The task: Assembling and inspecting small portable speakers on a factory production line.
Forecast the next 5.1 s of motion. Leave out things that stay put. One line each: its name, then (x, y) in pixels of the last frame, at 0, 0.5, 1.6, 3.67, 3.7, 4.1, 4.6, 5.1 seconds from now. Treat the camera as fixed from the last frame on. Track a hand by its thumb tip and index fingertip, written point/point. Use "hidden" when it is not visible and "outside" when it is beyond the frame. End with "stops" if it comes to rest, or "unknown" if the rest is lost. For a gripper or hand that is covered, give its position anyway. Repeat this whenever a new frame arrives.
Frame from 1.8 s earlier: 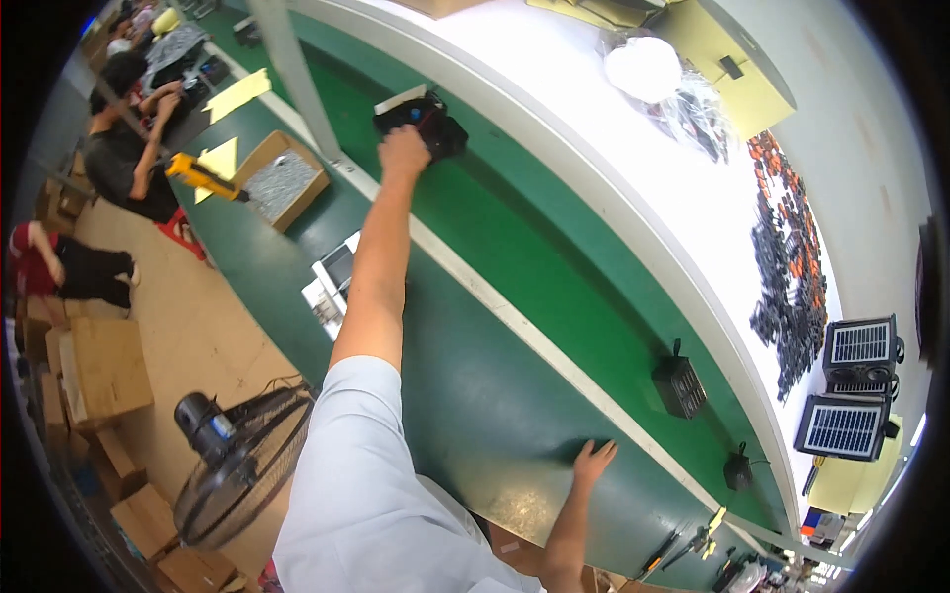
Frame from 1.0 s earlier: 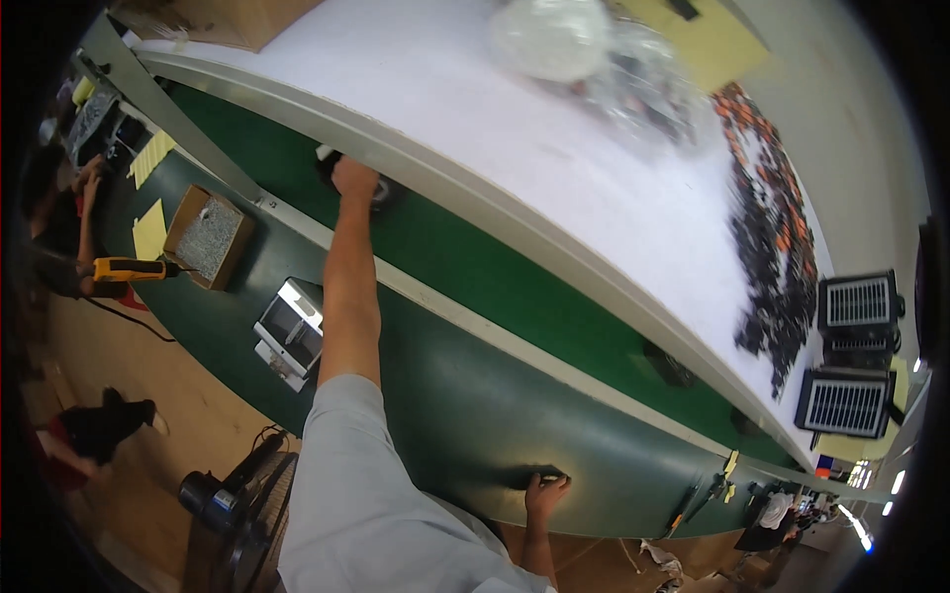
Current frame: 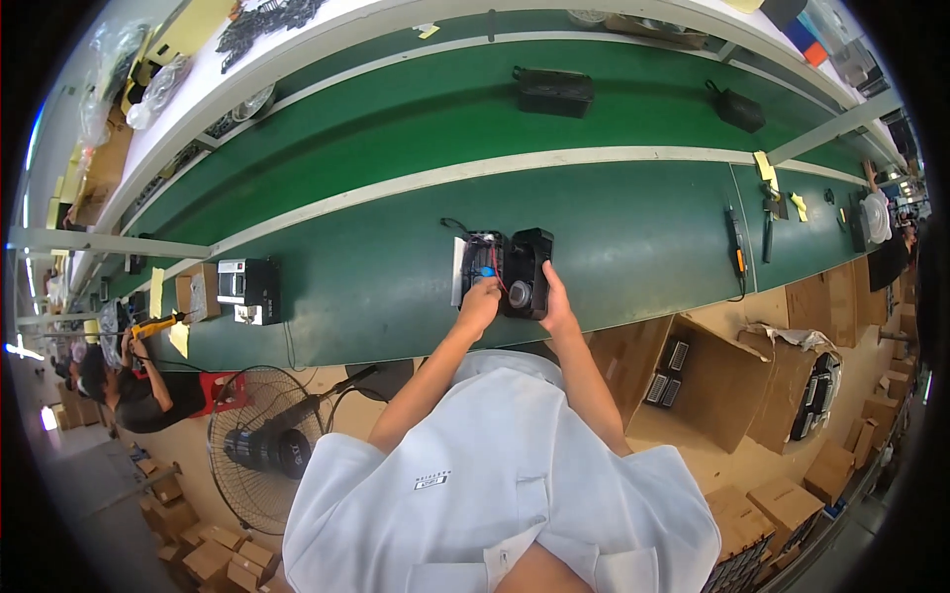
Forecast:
left hand: (497, 289)/(500, 280) (486, 267)/(506, 256) (488, 270)/(490, 267) (482, 247)/(483, 241) (482, 246)/(483, 241) (460, 253)/(454, 241) (473, 276)/(459, 259) (470, 256)/(459, 243)
right hand: (546, 260)/(521, 262) (552, 262)/(533, 260) (501, 276)/(549, 261) (491, 289)/(511, 245) (491, 289)/(511, 245) (492, 283)/(540, 254) (557, 289)/(558, 283) (547, 292)/(547, 287)

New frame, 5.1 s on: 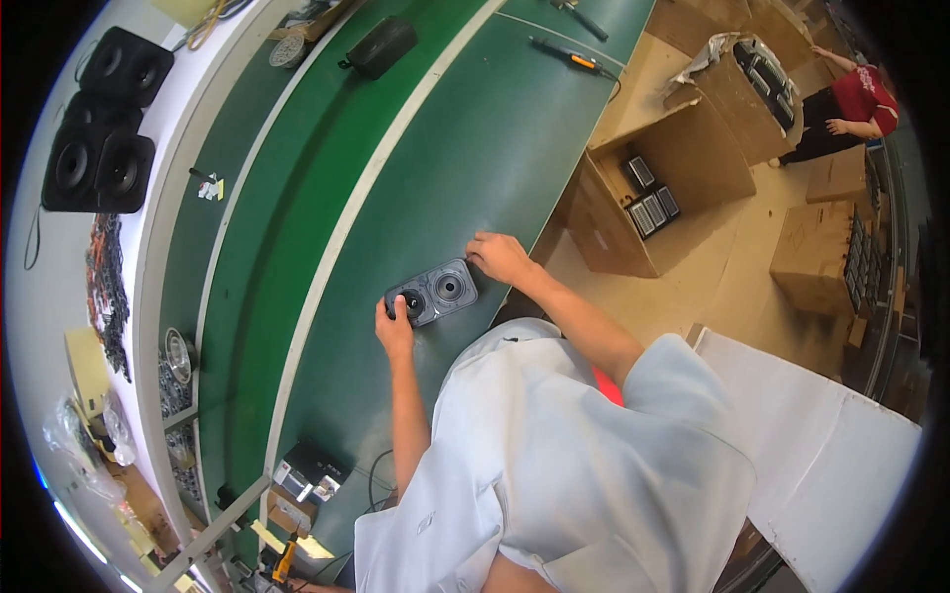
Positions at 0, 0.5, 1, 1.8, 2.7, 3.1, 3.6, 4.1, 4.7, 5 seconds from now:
black portable solar speaker: (432, 292) (425, 293) (426, 293) (435, 290) (448, 308) (416, 300) (443, 303) (433, 297) (404, 277) (325, 175)
left hand: (399, 296)/(386, 296) (397, 296)/(387, 287) (396, 295)/(388, 286) (399, 299)/(397, 310) (391, 291)/(399, 299) (398, 311)/(391, 304) (409, 288)/(412, 299) (393, 281)/(395, 302) (390, 339)/(413, 328) (423, 382)/(436, 372)
right hand: (473, 257)/(470, 254) (477, 256)/(476, 252) (472, 263)/(469, 257) (468, 254)/(477, 250) (441, 252)/(450, 254) (398, 259)/(408, 259) (415, 284)/(424, 277) (468, 275)/(475, 284) (377, 289)/(382, 247) (317, 197)/(277, 190)

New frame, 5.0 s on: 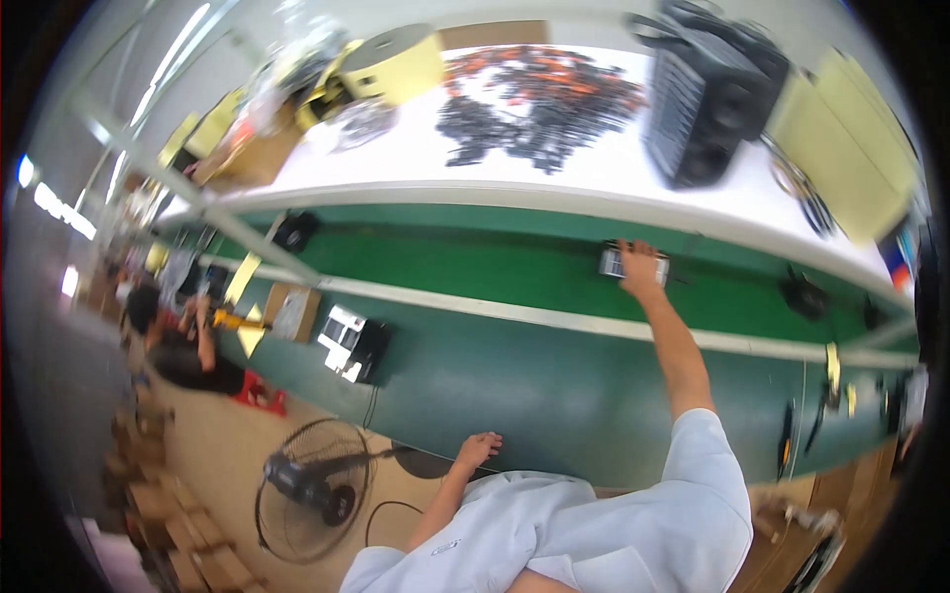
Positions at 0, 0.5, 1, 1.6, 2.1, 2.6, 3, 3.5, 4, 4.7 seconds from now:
black portable solar speaker: (631, 264) (638, 270) (646, 258) (679, 262) stops
left hand: (490, 433)/(500, 440) (476, 420)/(483, 434) (488, 407)/(493, 417) (481, 406)/(482, 417) (481, 406)/(481, 419) (482, 395)/(473, 413) stops
right hand: (626, 282)/(622, 240) (618, 283)/(629, 249) (632, 287)/(649, 259) (618, 427)/(639, 407) (609, 427)/(637, 408) (597, 423)/(632, 404) stops

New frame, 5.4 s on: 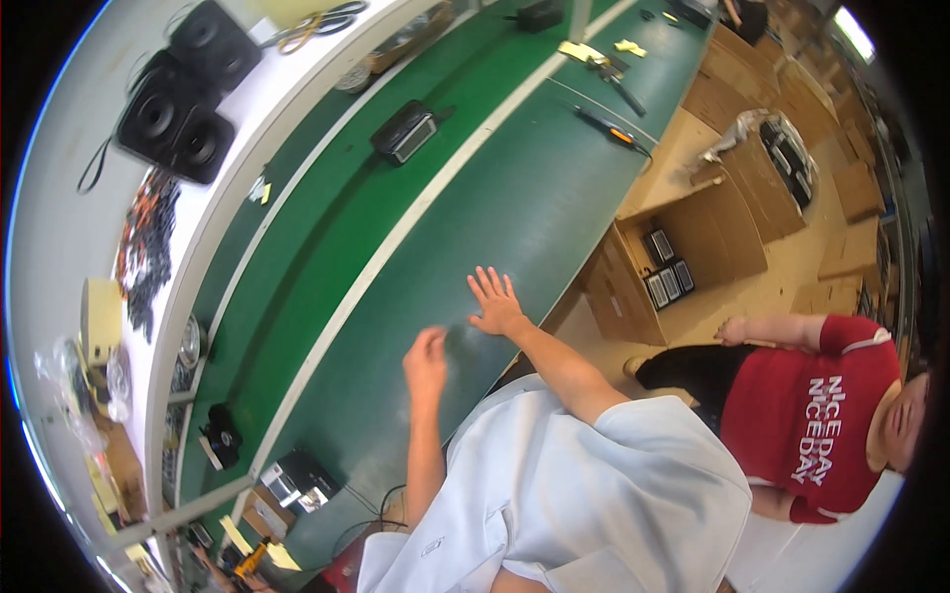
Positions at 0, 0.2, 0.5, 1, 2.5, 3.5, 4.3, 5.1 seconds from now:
black speaker with open casing: (220, 434) (220, 434) (220, 434) (220, 434) hidden (457, 364) stops
left hand: (439, 340)/(438, 331) (597, 357)/(610, 322) (702, 408)/(728, 383) (420, 424)/(415, 425) (237, 383)/(233, 379) (465, 366)/(450, 355) (428, 334)/(425, 333) (378, 331)/(381, 331)
right hand: (471, 317)/(471, 276) (476, 316)/(473, 274) (492, 305)/(488, 262) (497, 301)/(493, 259) (534, 318)/(543, 306) (492, 314)/(488, 326) (508, 331)/(509, 324) (516, 355)/(517, 338)

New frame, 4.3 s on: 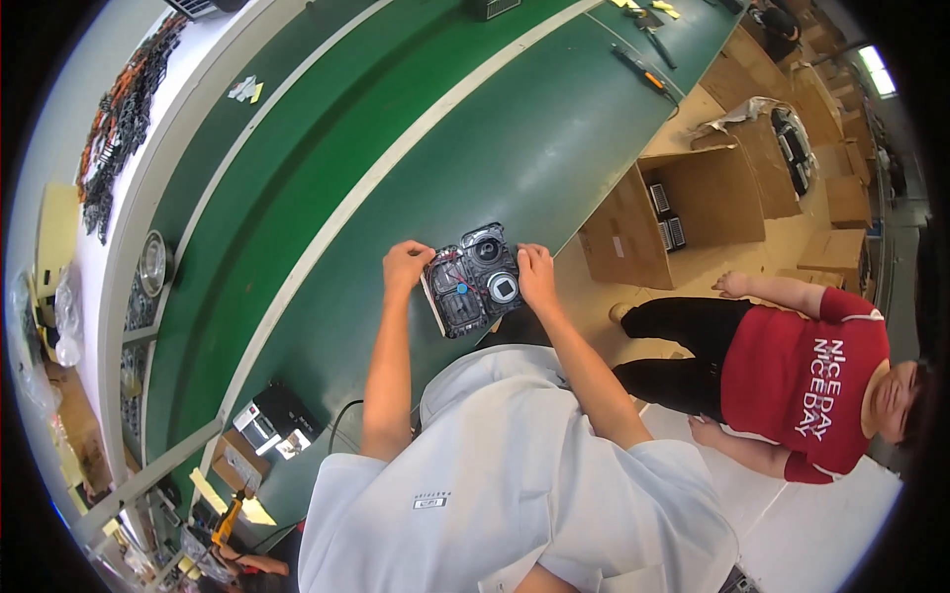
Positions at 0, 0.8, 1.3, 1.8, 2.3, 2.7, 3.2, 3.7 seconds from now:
left hand: (430, 252)/(425, 251) (372, 248)/(373, 249) (362, 286)/(353, 301) (356, 270)/(345, 284) (352, 282)/(335, 293) (364, 285)/(356, 297) (409, 266)/(404, 256) (435, 267)/(429, 245)
right hand: (520, 251)/(518, 245) (526, 278)/(526, 260) (520, 278)/(520, 260) (511, 271)/(513, 255) (515, 272)/(515, 257) (520, 278)/(521, 260) (522, 277)/(523, 260) (460, 284)/(461, 278)

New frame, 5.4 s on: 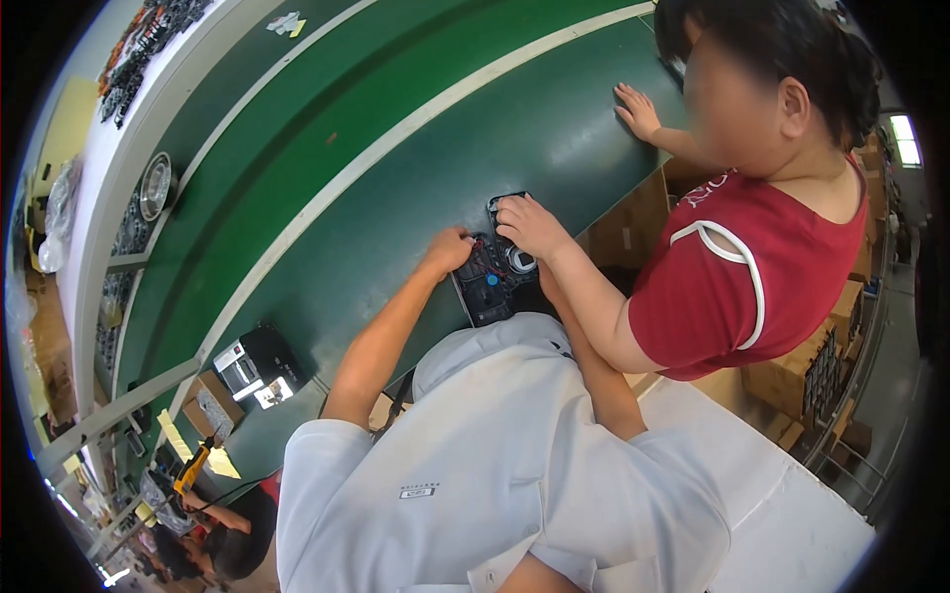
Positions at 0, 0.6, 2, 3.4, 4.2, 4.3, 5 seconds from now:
left hand: (469, 242)/(467, 234) (471, 242)/(468, 234) (396, 228)/(366, 202) unknown
right hand: (498, 229)/(502, 220) (505, 228)/(507, 218) (472, 287)/(473, 273) (430, 249)/(419, 242) (546, 226)/(538, 230) (561, 231)/(557, 242) (562, 230)/(556, 240)

